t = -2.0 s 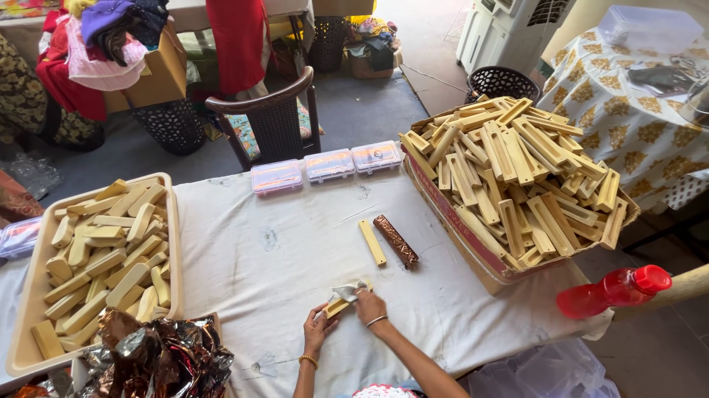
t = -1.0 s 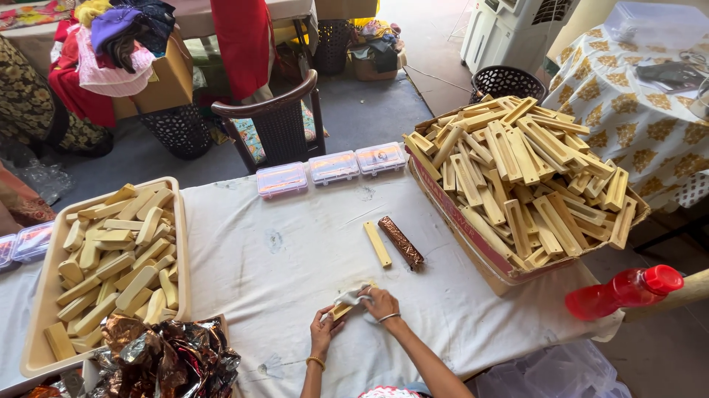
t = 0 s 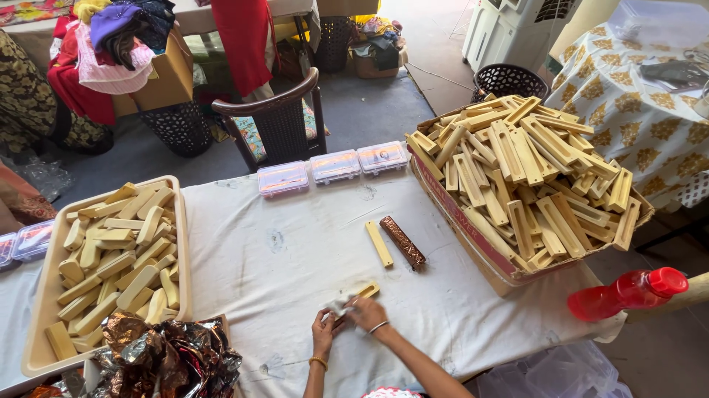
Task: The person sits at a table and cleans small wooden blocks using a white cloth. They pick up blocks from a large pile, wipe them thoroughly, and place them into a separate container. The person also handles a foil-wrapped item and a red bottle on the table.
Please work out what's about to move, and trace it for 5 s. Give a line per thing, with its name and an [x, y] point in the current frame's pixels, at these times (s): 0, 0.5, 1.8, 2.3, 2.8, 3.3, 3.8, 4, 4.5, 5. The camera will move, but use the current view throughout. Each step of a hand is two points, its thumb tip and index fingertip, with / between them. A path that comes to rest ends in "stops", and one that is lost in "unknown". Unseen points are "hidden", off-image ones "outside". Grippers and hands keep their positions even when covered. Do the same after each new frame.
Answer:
white wiping cloth: [338, 308] [334, 306] [358, 297] [347, 303] [338, 309] [336, 307] [343, 303] [363, 295] [345, 304] [337, 305]
right hand: [349, 312]/[348, 305] [341, 317]/[344, 306] [364, 308]/[360, 300] [362, 306]/[351, 300] [351, 311]/[346, 306] [352, 310]/[342, 306] [352, 309]/[352, 304] [365, 302]/[363, 298] [351, 318]/[347, 309] [341, 324]/[340, 309]

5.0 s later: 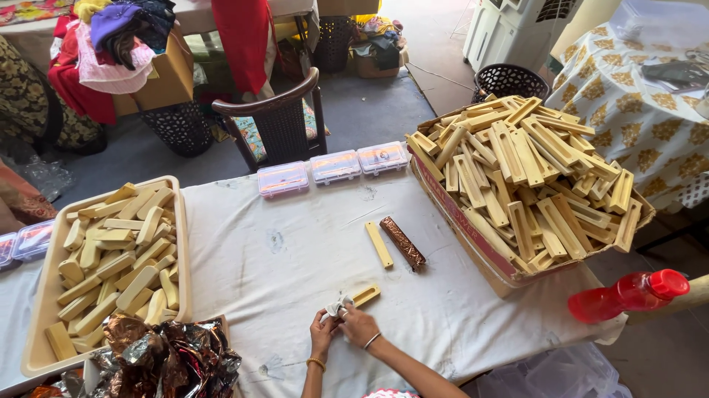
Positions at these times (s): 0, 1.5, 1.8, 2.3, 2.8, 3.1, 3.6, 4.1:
white wiping cloth: [338, 306] [351, 300] [349, 301] [336, 308] [336, 308] [374, 289] [338, 297] [340, 298]
right hand: [342, 325]/[341, 310] [355, 311]/[358, 304] [355, 308]/[356, 304] [346, 316]/[345, 310] [341, 319]/[340, 311] [376, 290]/[372, 280] [351, 311]/[340, 296] [336, 323]/[340, 297]

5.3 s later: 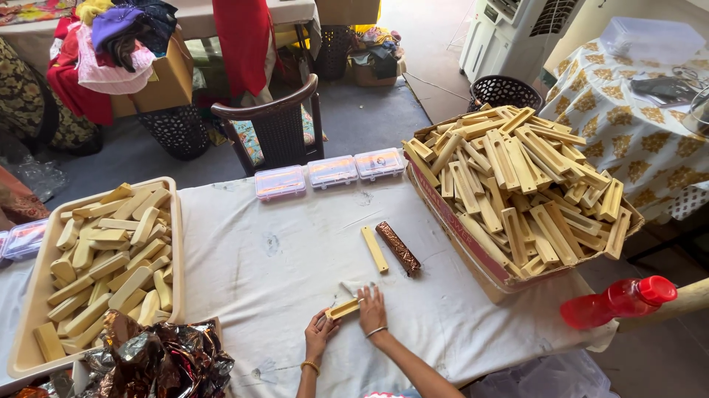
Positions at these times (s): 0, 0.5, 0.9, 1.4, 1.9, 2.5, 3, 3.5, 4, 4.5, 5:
white wiping cloth: [356, 292] [354, 290] [324, 313] [338, 298] [353, 294] [363, 294] [349, 307] [328, 313] [357, 307] [355, 307] [329, 315]
right hand: [366, 305]/[358, 288] [364, 298]/[354, 290] [336, 313]/[327, 307] [346, 310]/[339, 300] [368, 295]/[360, 291] [371, 299]/[363, 292] [354, 313]/[342, 300] [337, 322]/[327, 310] [367, 302]/[358, 297] [363, 302]/[355, 293] [336, 317]/[327, 304]

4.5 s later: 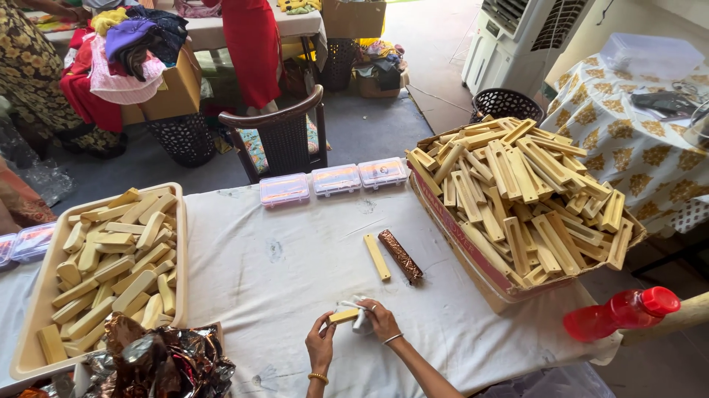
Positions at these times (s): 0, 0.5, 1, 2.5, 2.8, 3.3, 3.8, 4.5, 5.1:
white wiping cloth: [358, 314] [332, 321] [339, 320] [328, 327] [355, 307] [331, 332] [347, 312] stops
left hand: [334, 322]/[331, 310] [322, 315]/[330, 310] [323, 324]/[332, 317] [325, 320]/[339, 321] [329, 321]/[338, 325] [326, 320]/[342, 327] [332, 321]/[340, 323] [347, 335]/[332, 318] [347, 335]/[322, 312]
right hand: [366, 309]/[357, 300] [338, 323]/[330, 310] [349, 319]/[347, 307] [333, 334]/[326, 318] [358, 317]/[352, 306] [334, 336]/[326, 324] [354, 318]/[350, 306] [356, 312]/[352, 307] [358, 311]/[355, 306]

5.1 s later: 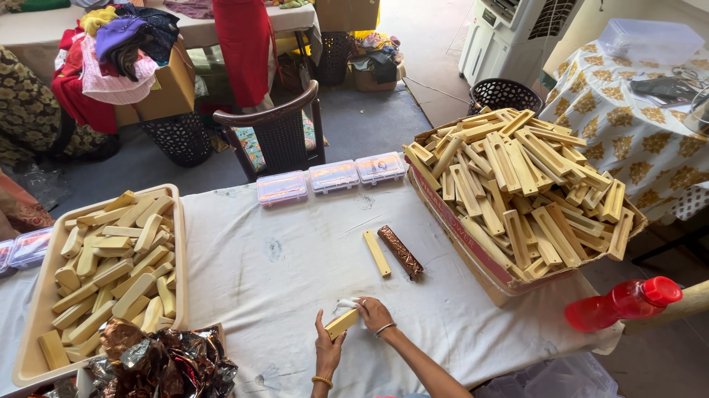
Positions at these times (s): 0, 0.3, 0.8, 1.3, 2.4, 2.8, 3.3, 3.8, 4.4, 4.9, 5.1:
grooved wooden block: [345, 322] [351, 316] [347, 326] [349, 328] [353, 320] [353, 316] [350, 317] [357, 316] stops
white wiping cloth: [348, 304] [332, 322] [341, 316] [361, 310] [329, 332] [342, 318] [351, 311] [354, 318] [360, 321] [352, 339] [363, 323]
left hand: [345, 331]/[320, 308] [339, 328]/[320, 308] [349, 332]/[323, 305] [347, 336]/[323, 305] [340, 336]/[334, 319] [341, 333]/[333, 320] [338, 331]/[332, 319] [341, 332]/[334, 320] stops
right hand: [356, 306]/[353, 301] [332, 325]/[329, 319] [346, 315]/[347, 315] [361, 314]/[361, 306] [336, 338]/[337, 335] [350, 320]/[352, 317] [350, 316]/[354, 313] [362, 314]/[363, 309] [358, 317]/[360, 311] [349, 322]/[351, 317] [364, 309]/[365, 307]

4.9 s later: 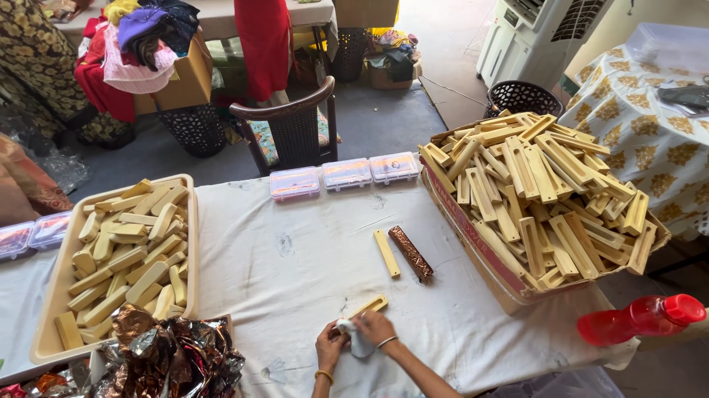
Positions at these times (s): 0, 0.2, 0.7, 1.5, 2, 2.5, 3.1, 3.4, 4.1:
white wiping cloth: [357, 337] [368, 322] [367, 328] [358, 317] [367, 329] [343, 321] [343, 322] [372, 308] [367, 306]
left hand: [347, 331]/[341, 316] [349, 329]/[343, 315] [347, 332]/[342, 315] [349, 330]/[343, 317] [349, 330]/[342, 317] [346, 331]/[332, 304] [343, 329]/[326, 298] [342, 325]/[334, 303] [341, 324]/[337, 306]
right hand: [355, 320]/[357, 316] [369, 308]/[371, 306] [367, 319]/[362, 313] [362, 315]/[363, 311] [367, 314]/[365, 309] [354, 319]/[348, 310] [349, 319]/[341, 310] [376, 309]/[369, 299] [373, 312]/[365, 300]

